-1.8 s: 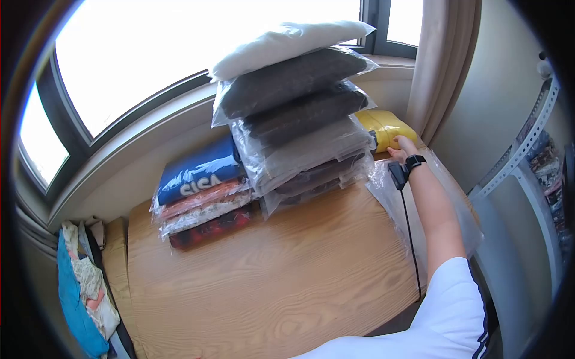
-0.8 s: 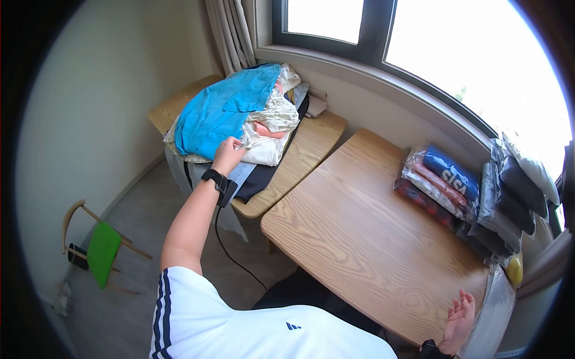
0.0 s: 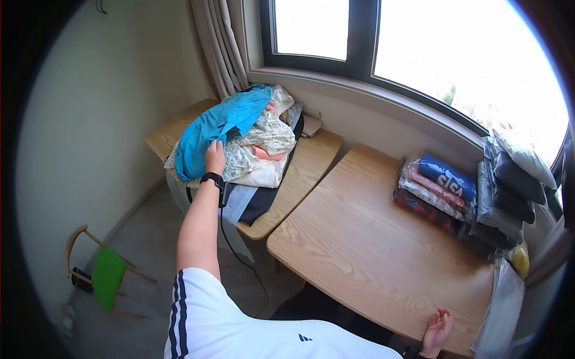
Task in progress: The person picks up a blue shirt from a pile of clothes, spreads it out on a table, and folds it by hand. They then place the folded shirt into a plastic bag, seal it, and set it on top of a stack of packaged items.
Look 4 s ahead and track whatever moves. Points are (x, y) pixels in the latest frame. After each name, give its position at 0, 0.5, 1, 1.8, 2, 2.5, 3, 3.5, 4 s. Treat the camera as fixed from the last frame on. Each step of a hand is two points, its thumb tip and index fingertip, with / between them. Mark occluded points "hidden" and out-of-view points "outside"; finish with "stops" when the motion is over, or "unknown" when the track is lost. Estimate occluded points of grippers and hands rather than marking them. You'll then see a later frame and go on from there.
blue shirt: (218, 128) (290, 205) (315, 242) (275, 170) (311, 115) (396, 193) (406, 225) (387, 280) (385, 269)
left hand: (221, 141)/(221, 140) (346, 263)/(361, 251) (279, 225)/(274, 209) (283, 23)/(286, 16) outside (439, 99)/(437, 98) (433, 113)/(430, 105) (449, 177)/(462, 165) (318, 197)/(324, 184)
right hand: (446, 315)/(447, 310) (415, 291)/(410, 286) (366, 288)/(370, 274) (305, 300)/(293, 283) (299, 316)/(286, 307) (422, 234)/(459, 218) (449, 298)/(443, 274) (469, 329)/(465, 330) (454, 270)/(459, 259)

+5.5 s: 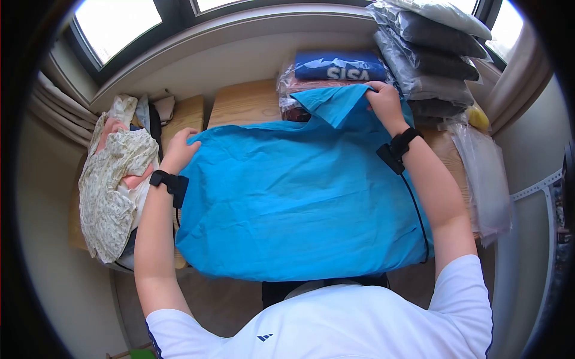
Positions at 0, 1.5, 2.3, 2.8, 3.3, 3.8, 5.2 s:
blue shirt: (301, 197) (309, 191) (332, 204) (309, 205) (298, 217) (294, 233) (285, 208)
left hand: (197, 143)/(194, 132) (254, 177)/(249, 142) (252, 165)/(246, 133) (129, 263)/(128, 259) (203, 281)/(209, 272) (190, 296)/(193, 292) (193, 260)/(188, 255)
right hand: (369, 87)/(365, 77) (371, 68)/(368, 55) (411, 222)/(420, 202) (452, 248)/(453, 248) (424, 262)/(420, 249) (453, 251)/(443, 241) (357, 245)/(350, 233)

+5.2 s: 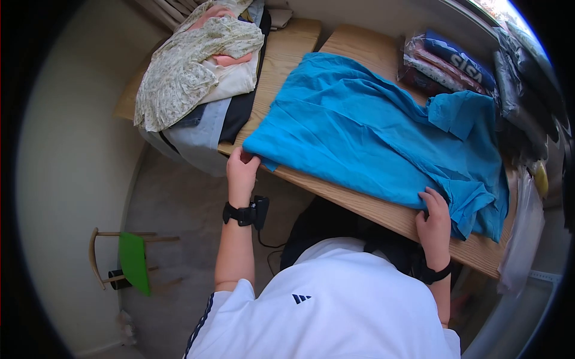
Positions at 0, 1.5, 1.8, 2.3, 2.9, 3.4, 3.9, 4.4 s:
blue shirt: (377, 144) (421, 159) (456, 157) (453, 165) (446, 163) (407, 156) (398, 158) (406, 161)
left hand: (258, 152)/(254, 146) (410, 181)/(426, 168) (469, 212)/(491, 186) (493, 183)/(492, 182) (470, 120)/(466, 119) (417, 80)/(410, 71) (295, 157)/(292, 123) (296, 103)/(301, 92)
right hand: (424, 211)/(424, 196) (463, 223)/(485, 205) (483, 214)/(492, 197) (507, 231)/(501, 217) (499, 232)/(498, 223) (499, 225)/(500, 228) (496, 238)/(501, 239) (465, 186)/(462, 168)

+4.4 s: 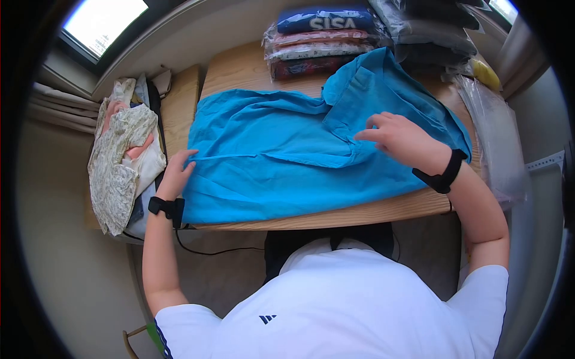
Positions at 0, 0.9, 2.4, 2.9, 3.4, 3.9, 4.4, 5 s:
blue shirt: (319, 153) (330, 150) (379, 141) (357, 140) (352, 147) (372, 145) (356, 147) (337, 169)
left hand: (194, 164)/(194, 151) (188, 149)/(186, 138) (345, 153)/(362, 147) (334, 172)/(342, 170) (327, 193)/(337, 189) (371, 193)/(394, 160) (348, 207)/(362, 163) (233, 131)/(239, 99)
right hand: (383, 146)/(368, 132) (425, 94)/(425, 89) (464, 173)/(467, 174) (464, 174)/(468, 174) (463, 174)/(468, 174) (421, 188)/(425, 162) (433, 197)/(439, 171) (448, 167)/(436, 144)

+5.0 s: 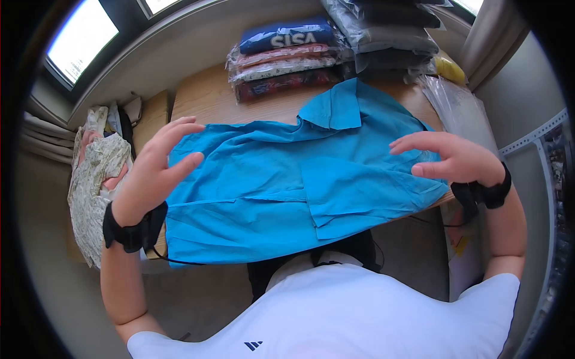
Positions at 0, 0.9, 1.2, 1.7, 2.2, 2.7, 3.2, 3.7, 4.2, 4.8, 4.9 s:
blue shirt: (301, 184) (277, 183) (267, 172) (267, 200) (284, 197) (277, 197) (288, 196) (307, 196) (364, 183) (355, 164) (349, 168)
left hand: (198, 158)/(201, 126) (176, 139)/(179, 132) (155, 144)/(155, 138) (160, 219)/(161, 216) (156, 187)/(157, 182) (164, 174)/(166, 174) (151, 186)/(151, 187) (179, 173)/(174, 152) (371, 174)/(383, 144) (375, 184)/(399, 173) (379, 211)/(401, 203)
right hand: (412, 167)/(398, 146) (383, 75)/(371, 66) (411, 64)/(398, 47) (450, 149)/(439, 142) (431, 185)/(421, 187) (428, 196)/(420, 194) (428, 195)/(421, 194) (427, 192)/(416, 184) (411, 182)/(393, 152) (414, 122)/(404, 112) (415, 119)/(407, 110)

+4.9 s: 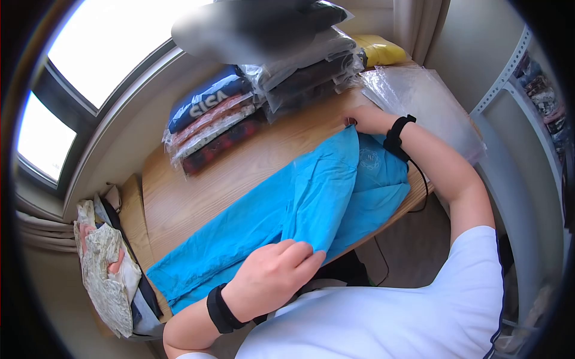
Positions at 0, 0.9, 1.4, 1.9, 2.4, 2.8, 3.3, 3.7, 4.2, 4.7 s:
blue shirt: (287, 215) (288, 219) (286, 221) (287, 220) (276, 236) (271, 237) (273, 228) (268, 237) (262, 240) (262, 240)
left hand: (298, 266)/(319, 254) (300, 249)/(303, 244) (254, 225)/(253, 216) (254, 227)/(244, 211) (263, 241)/(253, 208) (252, 232)/(252, 219) (250, 234)/(238, 208) (274, 250)/(271, 224) (194, 270)/(182, 251) (172, 326)/(169, 322)
right hand: (355, 130)/(344, 124) (362, 132)/(356, 135) (361, 135)/(357, 135) (368, 114)/(360, 111) (309, 232)/(291, 206) (331, 185)/(317, 173) (348, 146)/(343, 139) (298, 193)/(291, 171) (271, 249)/(261, 215) (293, 247)/(277, 222)

